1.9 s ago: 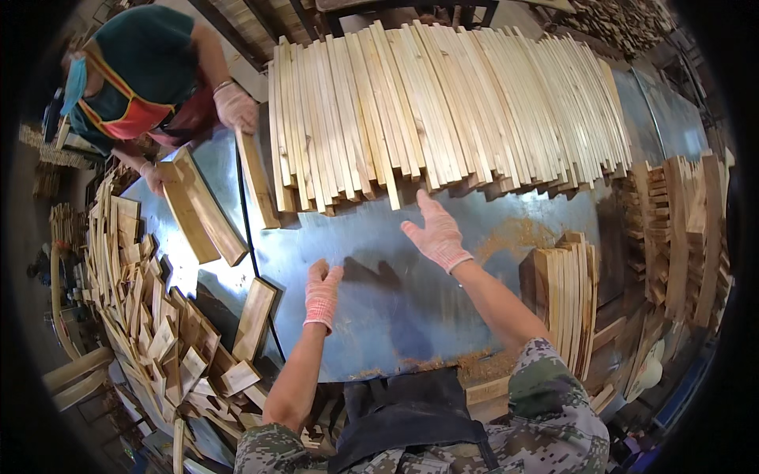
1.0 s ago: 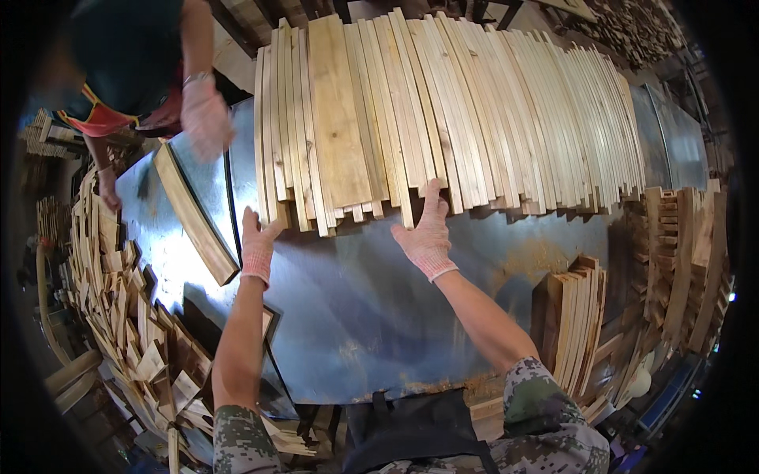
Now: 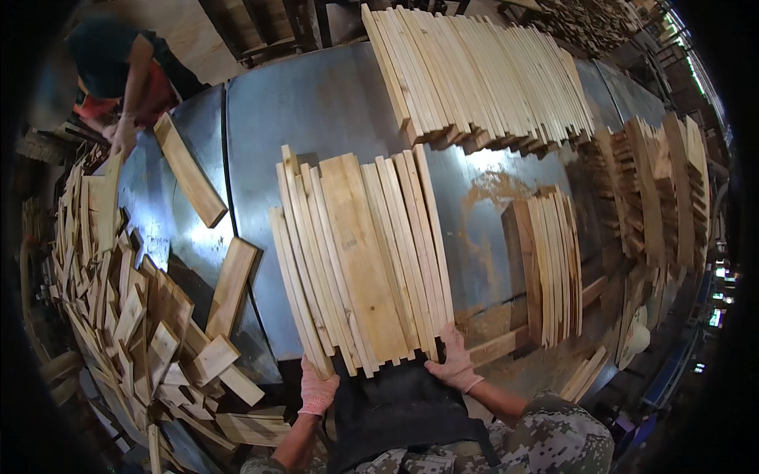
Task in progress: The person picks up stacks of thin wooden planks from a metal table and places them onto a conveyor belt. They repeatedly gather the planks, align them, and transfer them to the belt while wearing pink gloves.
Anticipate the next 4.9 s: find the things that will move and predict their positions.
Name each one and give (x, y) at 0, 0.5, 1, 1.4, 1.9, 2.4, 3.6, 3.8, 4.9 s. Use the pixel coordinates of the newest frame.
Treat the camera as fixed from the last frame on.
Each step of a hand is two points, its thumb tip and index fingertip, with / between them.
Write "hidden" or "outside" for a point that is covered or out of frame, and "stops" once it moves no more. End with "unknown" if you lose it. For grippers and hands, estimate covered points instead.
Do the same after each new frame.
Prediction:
bundle of thin wooden planks: (362, 261) (360, 271) (370, 270) (315, 343) outside outside outside stops
wide wooden board: (363, 258) (363, 265) (389, 263) (339, 329) outside outside outside stops
left hand: (338, 376)/(310, 351) (296, 300)/(274, 283) (323, 306)/(309, 291) (297, 413)/(276, 384) outside outside outside outside outside
right hand: (428, 365)/(449, 325) (428, 237)/(434, 236) (436, 221)/(439, 241) (388, 253)/(382, 258) (238, 472)/(255, 463) outside outside outside outside

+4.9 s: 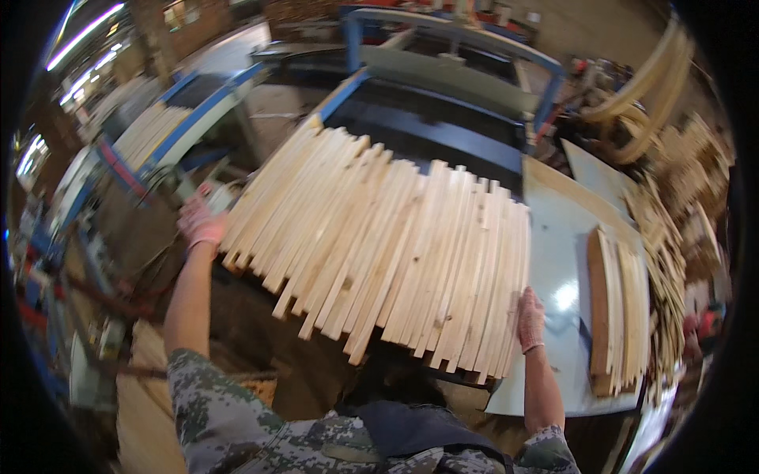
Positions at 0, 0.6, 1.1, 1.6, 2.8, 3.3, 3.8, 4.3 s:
wide wooden board: (613, 314) (613, 314) (607, 330) (592, 328) outside outside outside hidden
row of thin wooden planks: (379, 249) (378, 226) (408, 162) (408, 162) hidden hidden hidden hidden
left hand: (226, 217)/(197, 194) (209, 290)/(225, 276) (374, 439)/(390, 423) (532, 458)/(532, 443) (609, 446)/(604, 446) (615, 442)/(609, 440) (615, 458)/(609, 457) (628, 443)/(624, 442)
right hand: (527, 291)/(519, 290) (487, 324)/(484, 313) (594, 379)/(618, 371) (598, 390)/(605, 382) outside outside outside unknown

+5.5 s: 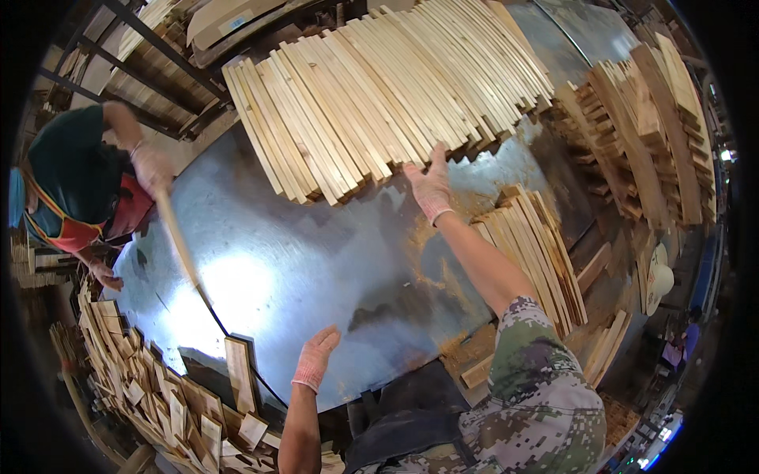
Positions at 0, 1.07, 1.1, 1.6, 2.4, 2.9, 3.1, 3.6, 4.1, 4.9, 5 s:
bundle of thin wooden planks: (332, 113) (313, 134) (317, 146) (338, 310) (358, 359) (353, 350) (349, 352) (349, 365) (356, 370) outside outside
wide wooden board: (178, 237) (307, 117) (313, 128) (329, 294) (321, 360) (501, 302) (503, 292) (496, 310) hidden hidden hidden
left hand: (336, 337)/(334, 328) (273, 185)/(264, 185) (276, 192)/(266, 191) (323, 365)/(309, 357) (332, 390)/(309, 380) (327, 391)/(301, 384) (325, 391)/(297, 388) (300, 373)/(287, 368) (317, 387)/(320, 377) outside outside
right hand: (408, 165)/(442, 143) (371, 139)/(384, 121) (374, 147)/(385, 127) (412, 304)/(415, 281) (367, 384)/(369, 364) (516, 329)/(527, 315) (519, 328)/(537, 305) (405, 327)/(408, 300) (416, 333)/(412, 314) outside outside

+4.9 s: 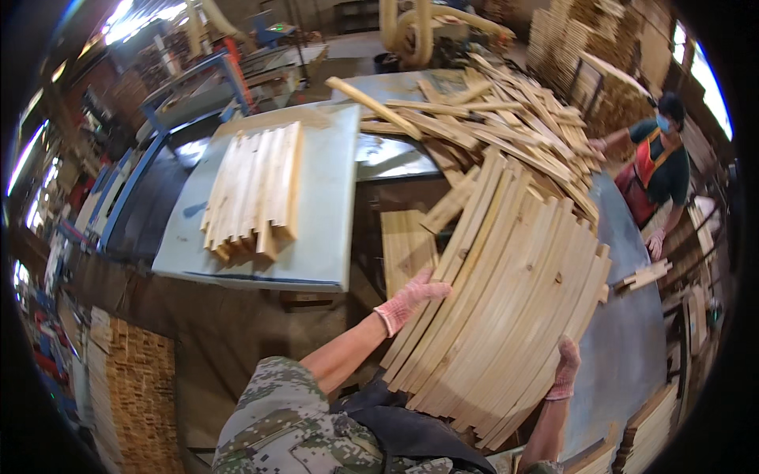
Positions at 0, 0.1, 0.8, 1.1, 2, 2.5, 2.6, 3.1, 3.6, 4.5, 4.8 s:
bundle of thin wooden planks: (255, 190) (255, 190) (255, 190) (255, 190) (255, 190) (255, 190) (255, 190) (255, 190) (255, 190) (312, 211) (237, 202)
bundle of thin wooden planks: (504, 302) (460, 294) (172, 211) (148, 229) (164, 221) (142, 209) (138, 208) (135, 209) stops
left hand: (449, 288)/(447, 269) (395, 281)/(396, 264) (148, 255)/(159, 247) (130, 270)/(136, 263) (152, 212)/(161, 217) (139, 206)/(132, 204) (136, 206)/(130, 204) (133, 207)/(128, 203) (147, 213)/(150, 198) (191, 233)/(196, 213) (184, 222)/(189, 204)
right hand: (570, 343)/(558, 328) (548, 326)/(535, 307) (215, 164)/(220, 155) (170, 184)/(177, 175) (192, 200)/(196, 201) (157, 194)/(162, 194) (153, 193)/(160, 192) (144, 199)/(158, 203) (167, 184)/(182, 181) (300, 172)/(319, 190) (252, 180)/(268, 191)

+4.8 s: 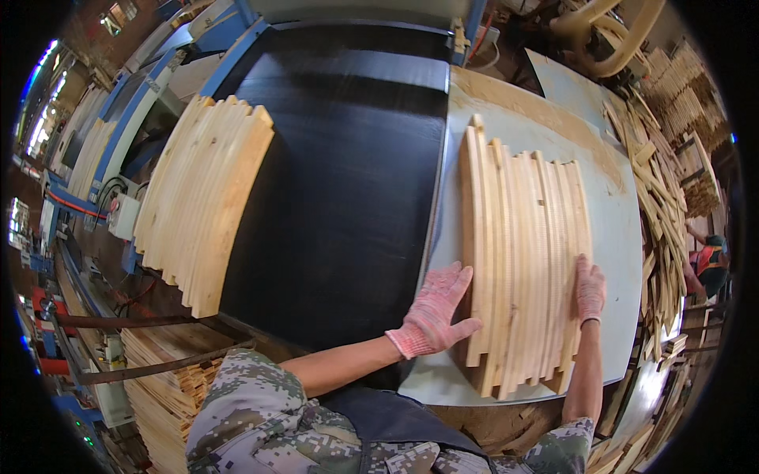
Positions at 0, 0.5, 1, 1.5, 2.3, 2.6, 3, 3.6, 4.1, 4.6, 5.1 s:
bundle of thin wooden planks: (524, 261) (331, 241) (304, 246) hidden hidden hidden hidden hidden hidden hidden hidden
left hand: (475, 324)/(461, 268) (277, 282)/(246, 232) (229, 276)/(236, 252) (440, 439)/(451, 424) (483, 380)/(474, 380) (576, 378)/(564, 376) (585, 373)/(577, 371) (630, 375)/(624, 374) (635, 389)/(628, 386) (634, 409)/(629, 407) (637, 417)/(635, 413)
right hand: (583, 257)/(587, 272) (381, 249)/(411, 254) (339, 291)/(354, 273) (429, 451)/(432, 439) (495, 471)/(493, 472) (531, 463)/(529, 466) (567, 445)/(563, 443) (620, 422)/(614, 423) (627, 452)/(619, 460) (613, 468)/outside outside

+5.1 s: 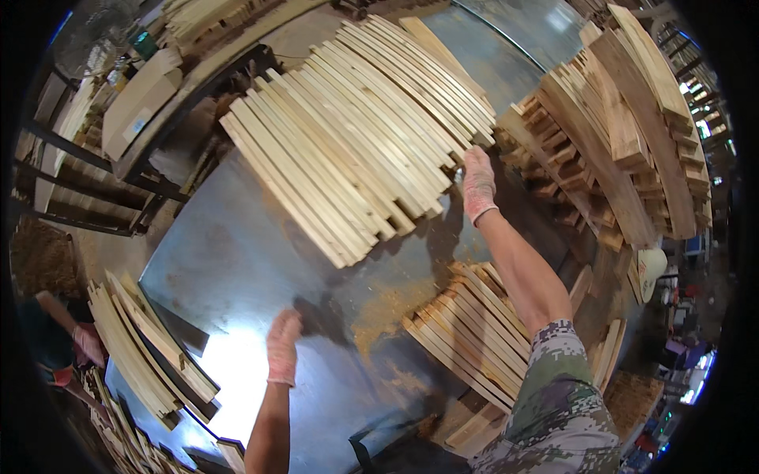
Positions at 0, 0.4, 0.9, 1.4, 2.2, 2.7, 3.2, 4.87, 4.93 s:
bundle of thin wooden planks: (344, 154) (319, 174) (307, 189) (277, 304) (337, 442) (342, 435) (369, 464) outside outside
left hand: (295, 318)/(290, 308) (276, 274)/(253, 253) (291, 292)/(271, 263) (295, 414)/(270, 393) outside (299, 469)/(290, 452) outside/(335, 471) outside outside
right hand: (469, 153)/(473, 147) (421, 171)/(417, 169) (372, 184)/(382, 189) (341, 332)/(369, 315) (402, 447)/(409, 429) (401, 426)/(401, 398) (418, 448)/(410, 438) outside outside

